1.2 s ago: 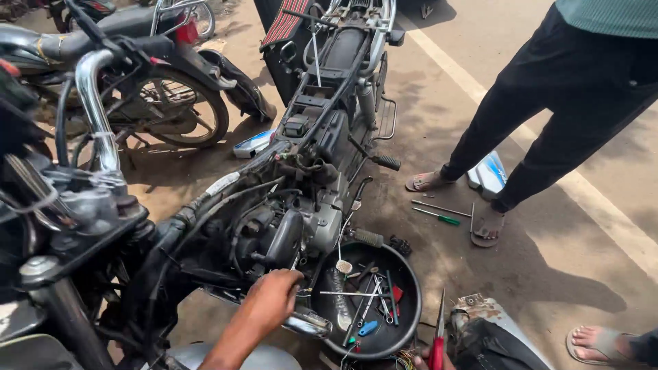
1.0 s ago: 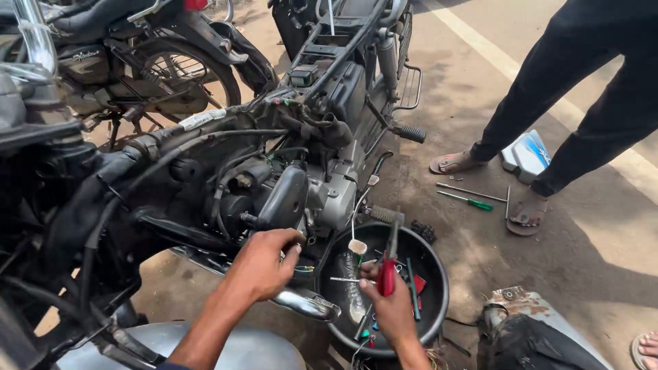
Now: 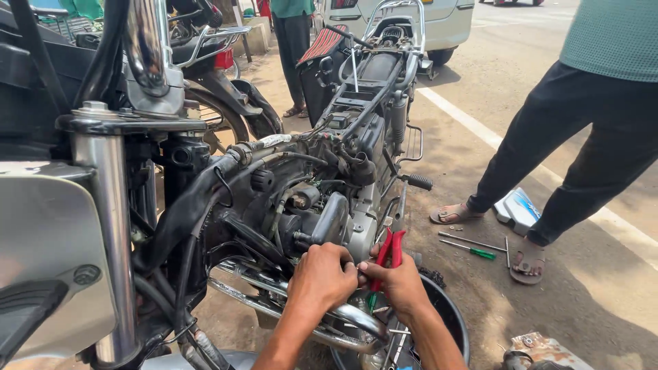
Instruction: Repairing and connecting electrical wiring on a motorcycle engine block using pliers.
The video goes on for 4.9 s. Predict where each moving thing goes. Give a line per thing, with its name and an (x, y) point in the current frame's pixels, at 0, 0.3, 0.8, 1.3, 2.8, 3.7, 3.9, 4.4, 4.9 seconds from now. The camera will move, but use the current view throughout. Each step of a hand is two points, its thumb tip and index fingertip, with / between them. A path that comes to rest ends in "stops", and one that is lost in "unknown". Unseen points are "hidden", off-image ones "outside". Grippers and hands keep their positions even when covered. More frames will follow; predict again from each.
red-handled long-nose pliers: (394, 238) (396, 233) (397, 228) (391, 310) (392, 300) (396, 303) (393, 303) (414, 302) (402, 246)
thin electrical wire with metal tip: (358, 268) (360, 268) (362, 258) (354, 250) (356, 251) (361, 253) (359, 252) (363, 254) (366, 268)
left hand: (352, 265)/(348, 265) (354, 267)/(350, 263) (356, 259)/(350, 256) (349, 253)/(351, 254) (352, 253)/(351, 250) (354, 254)/(351, 253) (354, 255)/(350, 252) (358, 258)/(353, 255) (358, 265)/(351, 261)
right hand: (364, 265)/(372, 254) (367, 261)/(375, 250) (369, 249)/(374, 245) (390, 333)/(393, 311) (380, 310)/(393, 314) (380, 310)/(388, 316) (382, 314)/(389, 318) (401, 315)/(404, 313) (374, 268)/(383, 259)

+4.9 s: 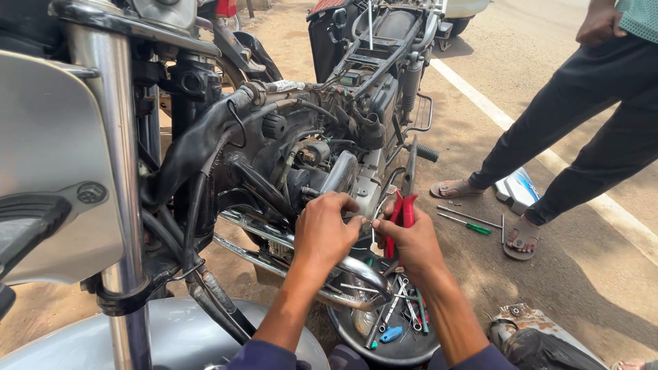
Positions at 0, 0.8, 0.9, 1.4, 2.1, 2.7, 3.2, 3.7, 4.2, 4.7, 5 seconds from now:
red-handled long-nose pliers: (406, 203) (350, 201) (343, 206) (365, 182) (365, 237) (364, 237) (367, 239) (368, 240) stops
thin electrical wire with metal tip: (369, 222) (332, 223) (329, 229) (327, 211) (330, 196) stops
left hand: (362, 217)/(355, 214) (335, 231)/(333, 227) (331, 233)/(327, 232) (321, 212)/(327, 213) (324, 194)/(327, 200) (324, 194)/(327, 200) (325, 193)/(328, 200) (328, 196)/(330, 200) (332, 199)/(334, 203) stops
right hand: (376, 223)/(385, 215) (337, 227)/(330, 209) (334, 231)/(329, 216) (351, 199)/(350, 195) (364, 256)/(363, 235) (362, 253)/(361, 239) (360, 254)/(360, 242) (362, 255)/(362, 244) (361, 250)/(368, 244) (356, 253)/(361, 247) (357, 251)/(364, 253)

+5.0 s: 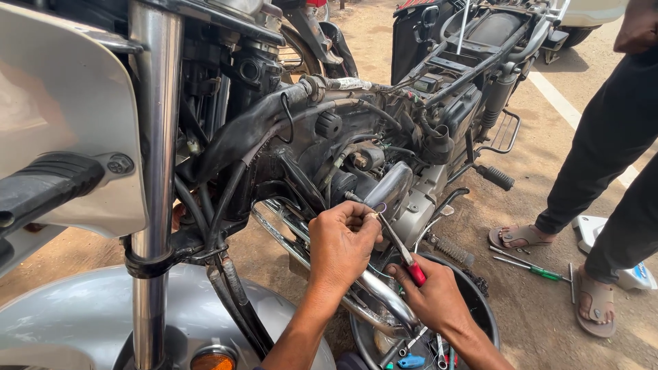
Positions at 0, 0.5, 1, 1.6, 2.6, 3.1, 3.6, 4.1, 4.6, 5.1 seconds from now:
red-handled long-nose pliers: (411, 265) (413, 263) (402, 255) (408, 260) (405, 258) (412, 258) (403, 241) (403, 244) stops
right hand: (391, 272)/(399, 275) (404, 273)/(406, 253) (390, 265)/(402, 256) (390, 262)/(394, 266) (390, 267)/(401, 265) (404, 279)/(410, 266) (396, 259)/(402, 235) (385, 261)/(400, 265) (393, 260)/(394, 262) (390, 258)/(401, 265)

